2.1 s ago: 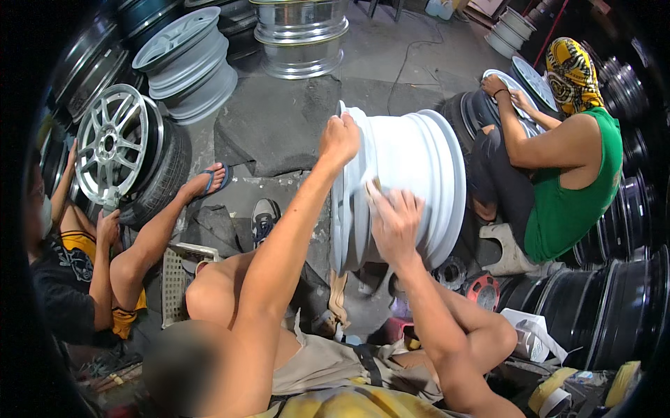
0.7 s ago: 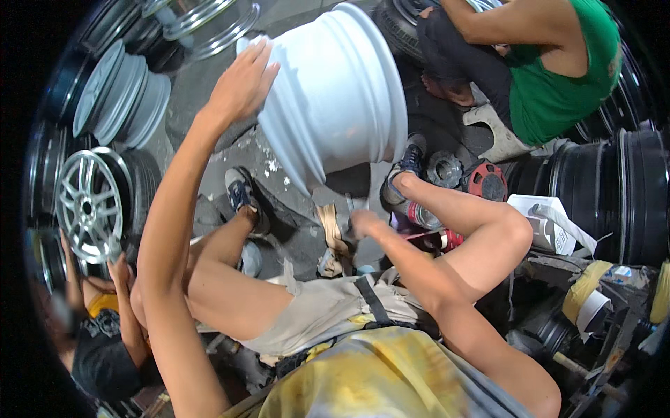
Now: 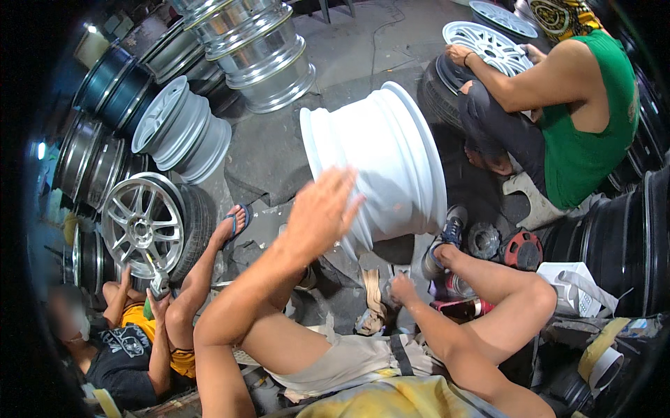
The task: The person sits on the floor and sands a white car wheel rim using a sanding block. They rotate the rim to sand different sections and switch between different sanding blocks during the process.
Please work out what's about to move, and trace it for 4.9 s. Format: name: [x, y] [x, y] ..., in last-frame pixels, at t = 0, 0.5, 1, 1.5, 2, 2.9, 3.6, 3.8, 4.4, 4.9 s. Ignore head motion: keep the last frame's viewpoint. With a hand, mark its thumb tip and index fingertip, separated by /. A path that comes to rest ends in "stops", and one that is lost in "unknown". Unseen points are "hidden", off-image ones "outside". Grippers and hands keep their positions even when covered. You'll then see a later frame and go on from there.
light grey sandpaper piece: hidden [385, 278] [366, 228] [367, 201] [375, 206] [376, 202] [347, 202] [328, 174] [329, 196] [376, 203]
left hand: [361, 200]/[353, 173] [370, 208]/[353, 211] [343, 203]/[357, 199] [358, 192]/[362, 187] [375, 195]/[376, 190] [370, 205]/[358, 205] [343, 181]/[344, 189] [313, 155]/[320, 162] [328, 171]/[327, 175] [367, 191]/[363, 189]
right hand: [390, 288]/[392, 284] [383, 277]/[385, 273] [368, 232]/[363, 225] [375, 211]/[375, 210] [383, 212]/[387, 212] [387, 209]/[389, 210] [374, 228]/[377, 224] [374, 264]/[374, 261] [368, 278]/[369, 281] [403, 206]/[398, 203]

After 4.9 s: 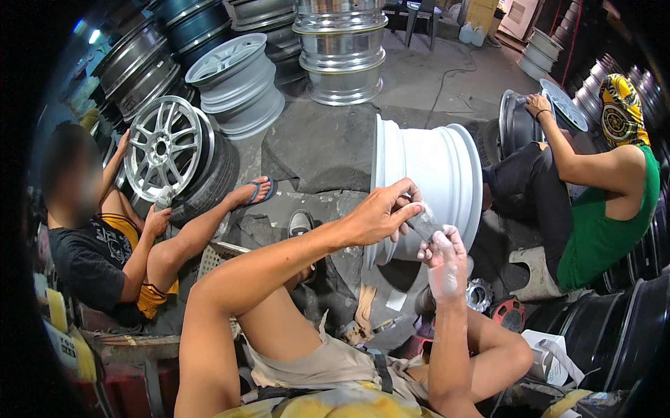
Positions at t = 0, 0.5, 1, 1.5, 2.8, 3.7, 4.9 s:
light grey sandpaper piece: [422, 222] [428, 196] [407, 161] [405, 141] [394, 185] [408, 185] [425, 160]
left hand: [422, 208]/[416, 205] [391, 137]/[386, 140] [386, 124]/[387, 140] [381, 134]/[386, 151] [376, 125]/[381, 142] [375, 122]/[374, 138] [380, 120]/[377, 135]
right hand: [442, 233]/[439, 229] [439, 197]/[425, 195] [404, 159]/[405, 152] [402, 135]/[405, 139] [392, 196]/[393, 185] [408, 197]/[407, 183] [424, 170]/[423, 157]

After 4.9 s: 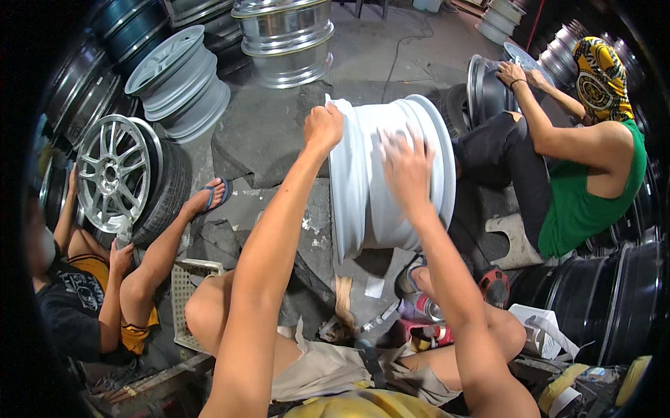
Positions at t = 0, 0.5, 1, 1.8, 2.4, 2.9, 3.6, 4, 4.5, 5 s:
white car wheel rim: [393, 175] [390, 173] [393, 179] [388, 191] stops
light grey sandpaper piece: [385, 142] [386, 158] [363, 306] [356, 314] hidden hidden hidden hidden hidden hidden
left hand: [330, 102]/[328, 118] [328, 101]/[327, 116] [374, 115]/[360, 95] [368, 226]/[361, 214] [331, 211]/[318, 209] [332, 219]/[324, 214] [310, 232]/[302, 224] [310, 228]/[302, 220] [308, 230]/[299, 219] [304, 227]/[298, 219]
right hand: [386, 153]/[383, 138] [384, 167]/[384, 147] [359, 307]/[364, 306] [358, 314]/[361, 309] [380, 308]/[388, 300] [372, 308]/[378, 304] [385, 304]/[387, 301] [369, 317]/[370, 314] [370, 304]/[376, 295] [341, 312]/[347, 309]

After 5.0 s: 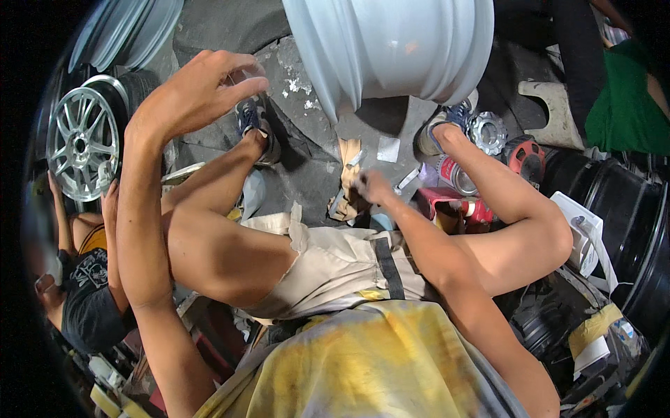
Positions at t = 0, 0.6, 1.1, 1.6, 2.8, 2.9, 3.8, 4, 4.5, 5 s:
dark grey sandpaper scrap: hidden hidden [386, 181] [368, 150] [384, 177] [380, 179] [394, 177] [396, 178] hidden hidden
left hand: [259, 81]/[255, 75] [256, 85]/[249, 79] [256, 87]/[251, 79] [269, 92]/[261, 83] [261, 81]/[255, 71] [254, 81]/[250, 71] [213, 141]/[204, 141] [232, 187]/[224, 181] [232, 186]/[224, 190] [241, 185]/[228, 193]
right hand: [351, 184]/[359, 180] [361, 199]/[367, 195] [387, 189]/[387, 180] [369, 156]/[361, 144] [382, 178]/[385, 175] [378, 180]/[383, 178] [388, 179]/[390, 172] [387, 177]/[385, 173] [390, 176]/[388, 170] [385, 177]/[383, 171]

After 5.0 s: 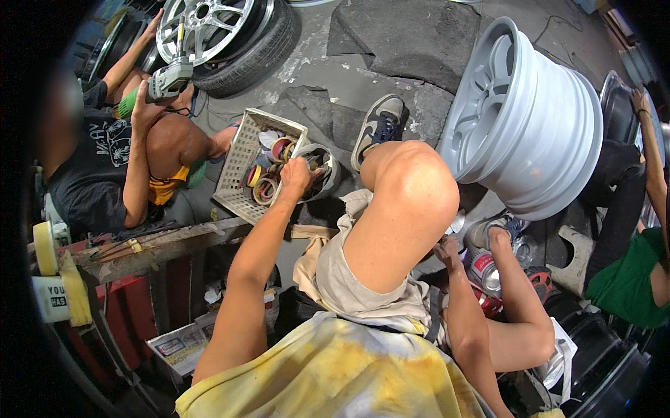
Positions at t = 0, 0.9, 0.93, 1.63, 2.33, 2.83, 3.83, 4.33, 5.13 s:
olive and black sandpaper piece: hidden hidden hidden hidden hidden [295, 165] [349, 102] [553, 158] [538, 171]
left hand: [320, 171]/[303, 169] [286, 164]/[285, 162] [286, 163]/[285, 161] [288, 175]/[285, 171] [318, 176]/[314, 172] [303, 167]/[301, 164] [333, 91]/[333, 94] [560, 131]/[551, 125] [538, 151]/[533, 160]
right hand: [430, 241]/[430, 236] [435, 232]/[439, 229] [434, 232]/[439, 229] [436, 234]/[437, 233] [434, 238]/[436, 236] [432, 239]/[434, 236] [443, 206]/[444, 200] [555, 176]/[553, 171] [547, 197]/[545, 189]

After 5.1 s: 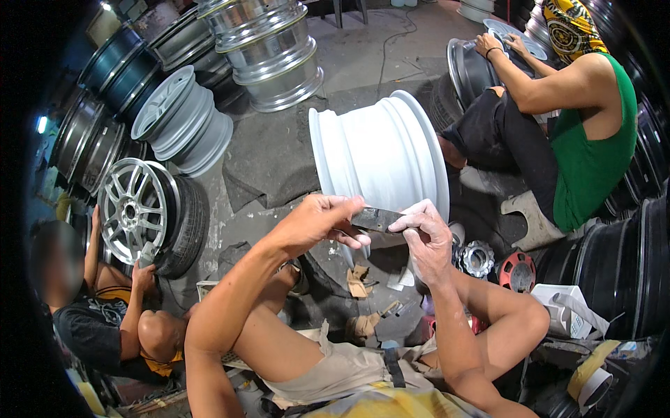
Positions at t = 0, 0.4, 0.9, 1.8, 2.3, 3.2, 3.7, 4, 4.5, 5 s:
white car wheel rim: [380, 165] [380, 165] [380, 165] [390, 174] stops
olive and black sandpaper piece: [377, 219] [379, 226] [390, 241] [412, 203] [397, 165] [391, 161] [375, 151] [377, 157] [363, 143] [369, 160]
left hand: [360, 209]/[368, 215] [367, 218]/[366, 223] [380, 245]/[372, 249] [322, 109]/[304, 116] [324, 121]/[321, 134] [324, 117]/[317, 127] stops
right hand: [406, 228]/[394, 227] [396, 220]/[394, 213] [397, 224]/[395, 224] [406, 192]/[406, 200] [388, 157]/[399, 163] [392, 177]/[389, 160] [379, 169]/[376, 150] [379, 172]/[376, 152] [373, 164]/[370, 145] [377, 178]/[371, 160]

